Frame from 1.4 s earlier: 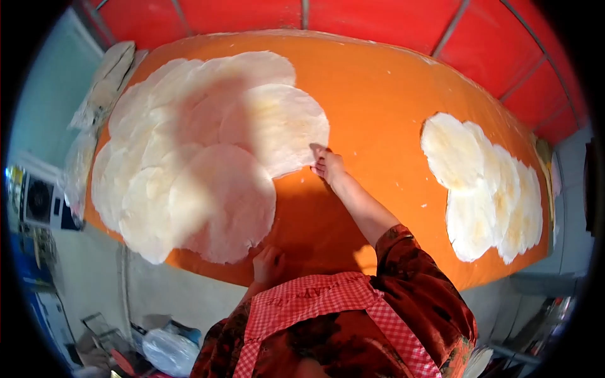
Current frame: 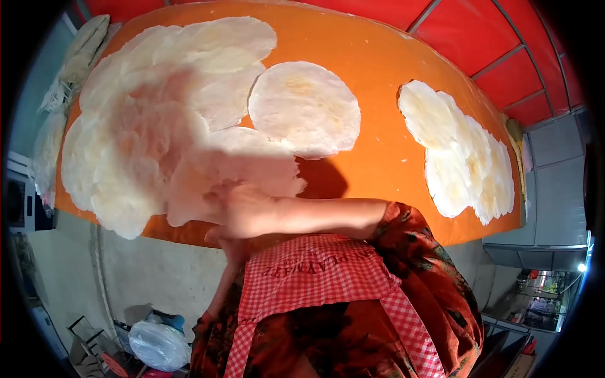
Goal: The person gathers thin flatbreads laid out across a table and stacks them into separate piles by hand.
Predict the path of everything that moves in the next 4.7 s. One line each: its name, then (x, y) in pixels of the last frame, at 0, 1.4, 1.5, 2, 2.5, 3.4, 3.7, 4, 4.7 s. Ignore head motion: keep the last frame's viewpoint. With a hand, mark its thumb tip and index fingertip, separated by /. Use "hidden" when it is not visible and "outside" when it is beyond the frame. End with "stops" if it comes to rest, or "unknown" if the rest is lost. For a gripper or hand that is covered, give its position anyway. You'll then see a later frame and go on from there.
thin round flatbread: (236, 178) (213, 125) (268, 131) (282, 124) (283, 53) (306, 105) (306, 105) (311, 101) (328, 159)
left hand: (239, 216)/(236, 206) (225, 193)/(246, 186) (217, 181)/(243, 165) (254, 161)/(265, 152) (252, 160)/(261, 154) (267, 134)/(269, 133) (265, 128)/(269, 130) (260, 124)/(268, 127) (257, 141)/(256, 137)
right hand: (215, 225)/(213, 196) (316, 66)/(296, 65) (361, 90)/(341, 83) (310, 176)/(301, 156) (357, 60)/(350, 53) (309, 148)/(302, 132) (304, 155)/(303, 133) (310, 141)/(310, 125) (369, 201)/(358, 192)

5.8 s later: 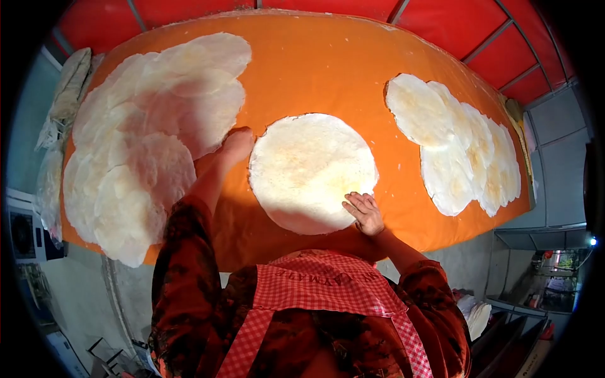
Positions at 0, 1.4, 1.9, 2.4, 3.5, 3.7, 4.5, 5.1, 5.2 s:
thin round flatbread: (313, 173) (312, 173) (312, 173) (311, 172) (422, 127) (411, 173) stops
left hand: (253, 137)/(249, 137) (256, 135)/(254, 138) (266, 123)/(265, 127) (257, 119)/(255, 117) (231, 219)/(225, 213) (232, 219)/(228, 212) (230, 227)/(227, 226) (166, 247)/(161, 247) (168, 249)/(163, 248)
right hand: (358, 213)/(347, 204) (357, 212)/(346, 203) (357, 210)/(346, 202) (357, 211)/(346, 202) (458, 182)/(457, 181) (432, 208)/(431, 209) (375, 184)/(390, 177) (186, 106)/(188, 94) (186, 100)/(187, 88)

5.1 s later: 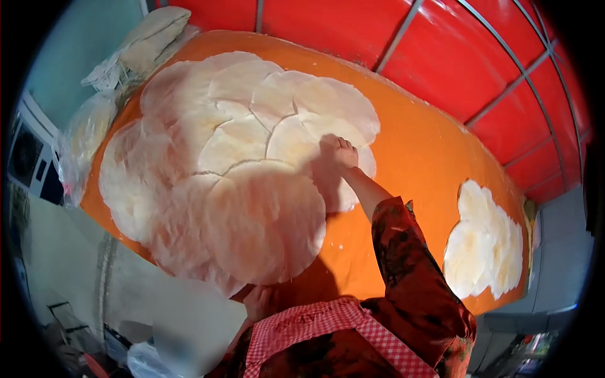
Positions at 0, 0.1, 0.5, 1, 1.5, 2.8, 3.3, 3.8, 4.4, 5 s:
thin round flatbread: (337, 112) (336, 110) (311, 87) (266, 209) (262, 211) (461, 151) (459, 203) stops
thin round flatbread: (265, 222) (265, 222) (265, 222) (265, 222) (258, 260) hidden hidden hidden hidden hidden
thin round flatbread: (317, 156) (317, 156) (317, 156) (317, 156) (317, 156) (317, 156) (317, 156) (331, 163) (208, 240) (218, 283)
thin round flatbread: hidden hidden hidden (298, 95) (298, 95) (298, 95) (298, 95) (298, 95) (299, 105) (223, 210)
left hand: (276, 291)/(272, 290) (275, 292)/(271, 291) (274, 292)/(269, 290) (274, 296)/(270, 295) (237, 287)/(230, 277) (309, 269)/(309, 261) (308, 268)/(306, 259) (311, 267)/(308, 260) (264, 308)/(262, 307) (190, 292)/(192, 291)
right hand: (332, 154)/(334, 142) (330, 147)/(332, 135) (347, 104)/(349, 102) (289, 263)/(281, 257) (284, 272)/(281, 264) (484, 196)/(482, 195) (447, 223)/(441, 223) (320, 209)/(322, 189) (314, 137)/(308, 132) (208, 280)/(213, 274)

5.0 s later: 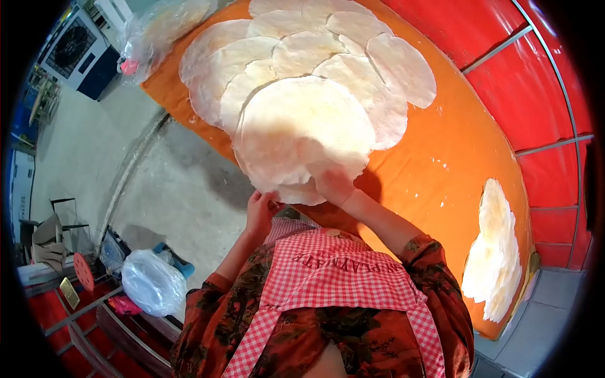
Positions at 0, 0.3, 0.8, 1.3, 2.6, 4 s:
thin round flatbread: (305, 130) (302, 135) (335, 71) (490, 220) (479, 249) (478, 253)
thin round flatbread: (402, 69) (402, 69) (402, 69) (402, 69) (402, 69) (380, 83)
left hand: (271, 191)/(274, 190) (275, 189)/(278, 186) (303, 175)/(307, 171) (342, 185)/(342, 183) (344, 190)/(346, 187) (346, 189)/(347, 183)
right hand: (306, 181)/(312, 176) (294, 196)/(296, 187) (426, 123)/(426, 117) (474, 259)/(474, 260) (479, 271)/(481, 269) (387, 104)/(387, 98)

